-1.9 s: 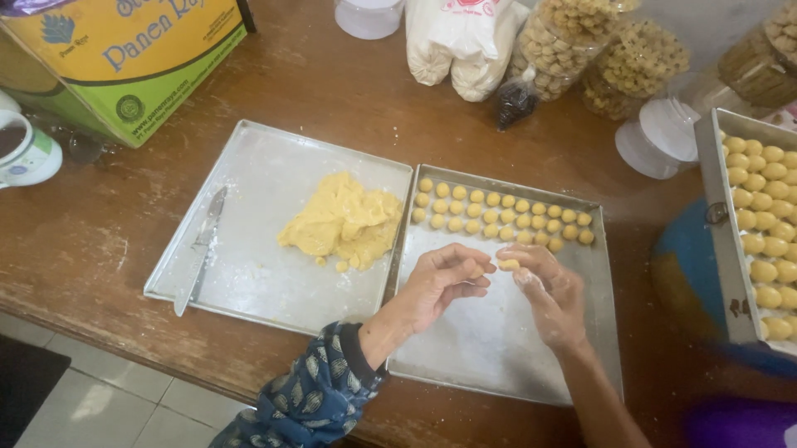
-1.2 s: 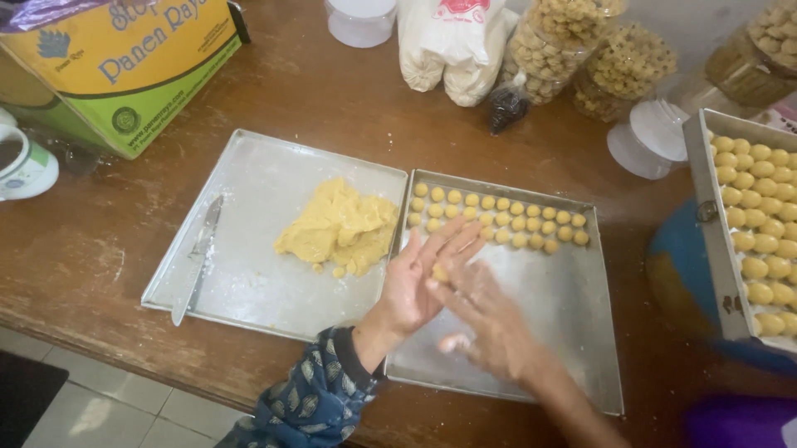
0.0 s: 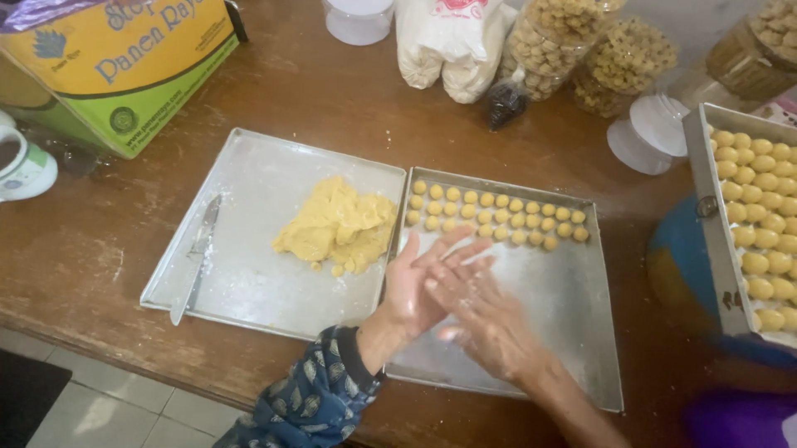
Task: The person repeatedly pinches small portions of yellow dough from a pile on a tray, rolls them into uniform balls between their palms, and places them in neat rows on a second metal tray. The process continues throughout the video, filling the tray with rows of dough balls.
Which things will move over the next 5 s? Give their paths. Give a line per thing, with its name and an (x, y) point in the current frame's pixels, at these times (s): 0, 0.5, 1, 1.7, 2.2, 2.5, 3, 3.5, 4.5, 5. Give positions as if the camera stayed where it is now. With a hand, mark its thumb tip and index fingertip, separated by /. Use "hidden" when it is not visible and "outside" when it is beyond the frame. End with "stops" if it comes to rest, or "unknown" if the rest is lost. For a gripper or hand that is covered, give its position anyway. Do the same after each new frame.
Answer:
small yellow dough ball: hidden (468, 284) (480, 282) (473, 277) (468, 273) (464, 273) hidden hidden (434, 292) (435, 288)
left hand: (412, 228)/(472, 229) (442, 244)/(481, 247) (475, 265)/(497, 264) (491, 280)/(491, 293) (473, 264)/(479, 264) (469, 264)/(468, 263) (415, 228)/(468, 223) (415, 230)/(479, 235) (402, 226)/(460, 225) (409, 229)/(468, 229)
right hand: (438, 336)/(433, 279) (462, 295)/(461, 267) (480, 291)/(480, 275) (479, 295)/(480, 279) (510, 291)/(500, 277) (491, 307)/(483, 285) (432, 363)/(415, 288) (438, 348)/(422, 279) (443, 330)/(438, 283) (458, 310)/(435, 285)

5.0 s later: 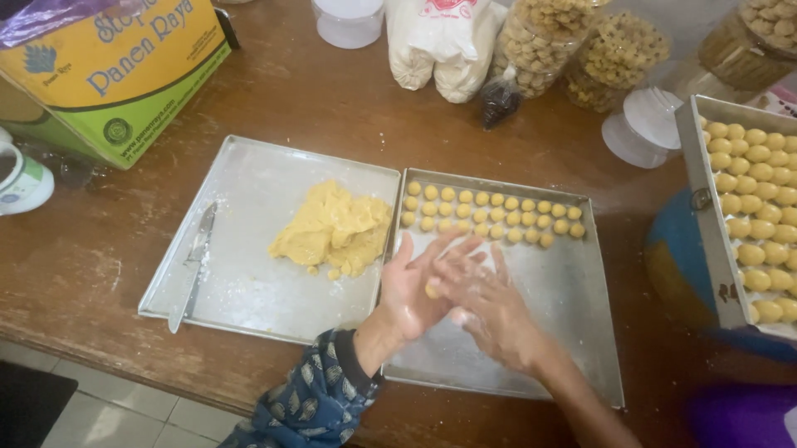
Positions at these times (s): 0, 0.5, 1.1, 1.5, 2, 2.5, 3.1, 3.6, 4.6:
small yellow dough ball: (432, 290) (473, 279) (454, 288) (441, 295) (473, 283) (591, 222) (565, 239) stops
left hand: (405, 231)/(464, 229) (469, 262)/(496, 270) (401, 228)/(461, 222) (422, 238)/(476, 241) (467, 262)/(491, 273) (462, 262)/(487, 263) (463, 262)/(484, 263) (466, 262)/(485, 264) (467, 266)/(477, 259)
right hand: (455, 311)/(432, 286) (459, 294)/(476, 256) (434, 360)/(413, 306) (448, 318)/(436, 278) (455, 299)/(469, 266) (582, 232)/(593, 210) (568, 251)/(565, 230) (582, 253)/(571, 231) (400, 243)/(393, 215)

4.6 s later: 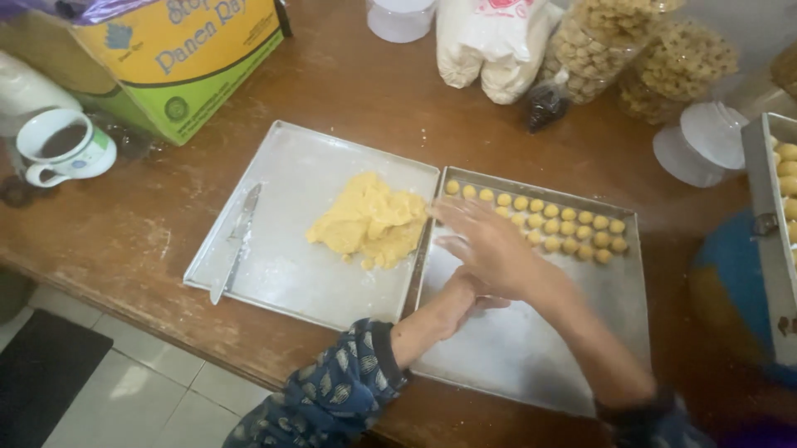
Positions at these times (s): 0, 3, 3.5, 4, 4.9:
left hand: (502, 271)/(512, 265) (507, 284)/(517, 277) (515, 298)/(519, 275) (505, 305)/(518, 275) (507, 289)/(519, 282)

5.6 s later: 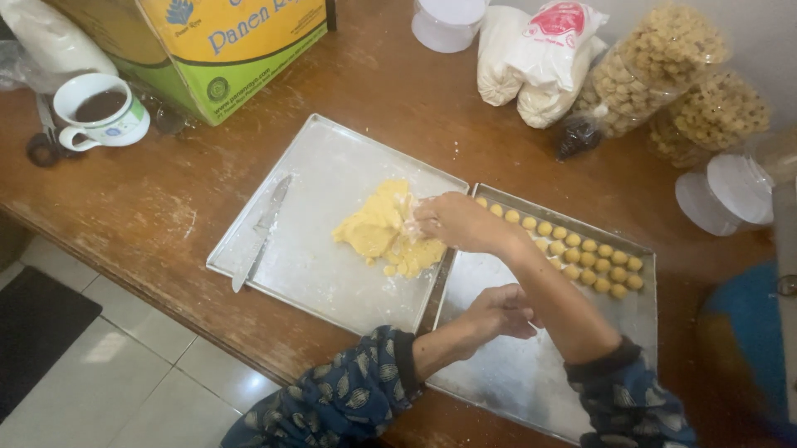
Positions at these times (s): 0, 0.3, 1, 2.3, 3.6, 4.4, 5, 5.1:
handful of yellow dough: hidden hidden hidden (437, 202) (545, 320) (545, 325) (547, 319) (550, 315)
left hand: (533, 312)/(542, 308) (532, 319)/(544, 305) (524, 320)/(545, 303) (526, 316)/(537, 311) (544, 321)/(547, 303) (532, 324)/(546, 298) (534, 327)/(550, 301) (540, 325)/(558, 297)
right hand: (424, 228)/(415, 228) (423, 236)/(414, 212) (408, 215)/(400, 209) (431, 221)/(426, 198) (559, 345)/(556, 310) (556, 346)/(551, 315) (551, 338)/(559, 311) (560, 324)/(566, 315)

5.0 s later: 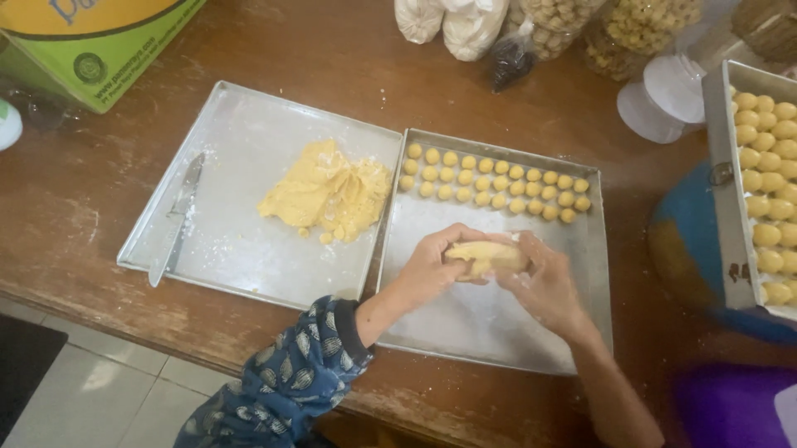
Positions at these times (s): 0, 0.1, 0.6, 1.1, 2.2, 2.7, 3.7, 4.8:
left hand: (474, 265)/(487, 237) (475, 262)/(493, 231) (475, 261)/(482, 232) (483, 279)/(490, 241) (487, 256)/(492, 232) (500, 289)/(503, 224) (488, 270)/(490, 221) (476, 268)/(484, 243)
right hand: (493, 273)/(497, 245) (499, 257)/(504, 247) (516, 258)/(513, 238) (514, 267)/(512, 250) (502, 260)/(500, 265) (485, 262)/(493, 235) (488, 270)/(482, 249) (513, 278)/(507, 243)

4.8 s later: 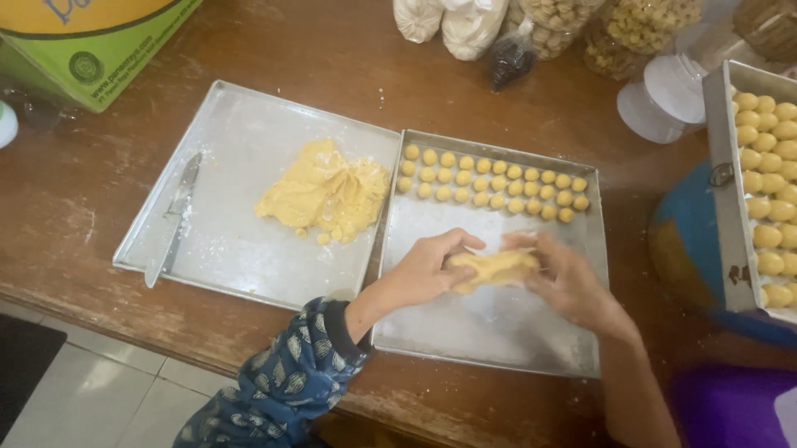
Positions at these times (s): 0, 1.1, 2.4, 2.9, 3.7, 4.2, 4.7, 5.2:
handful of yellow dough: (494, 268) (473, 266) (478, 295) stops
small yellow dough piece: hidden hidden (500, 279) (502, 263) (487, 267) stops
left hand: (474, 270)/(483, 245) (456, 283)/(464, 261) (488, 288)/(487, 284) (476, 272)/(493, 260) (490, 267)/(505, 252) (484, 267)/(496, 247) (487, 267)/(498, 251) (482, 255)/(500, 260)
right hand: (512, 280)/(506, 245) (491, 283)/(492, 254) (503, 286)/(502, 271) (509, 277)/(508, 252) (485, 280)/(497, 253) (490, 283)/(491, 253) (486, 286)/(485, 252) (493, 280)/(490, 262)

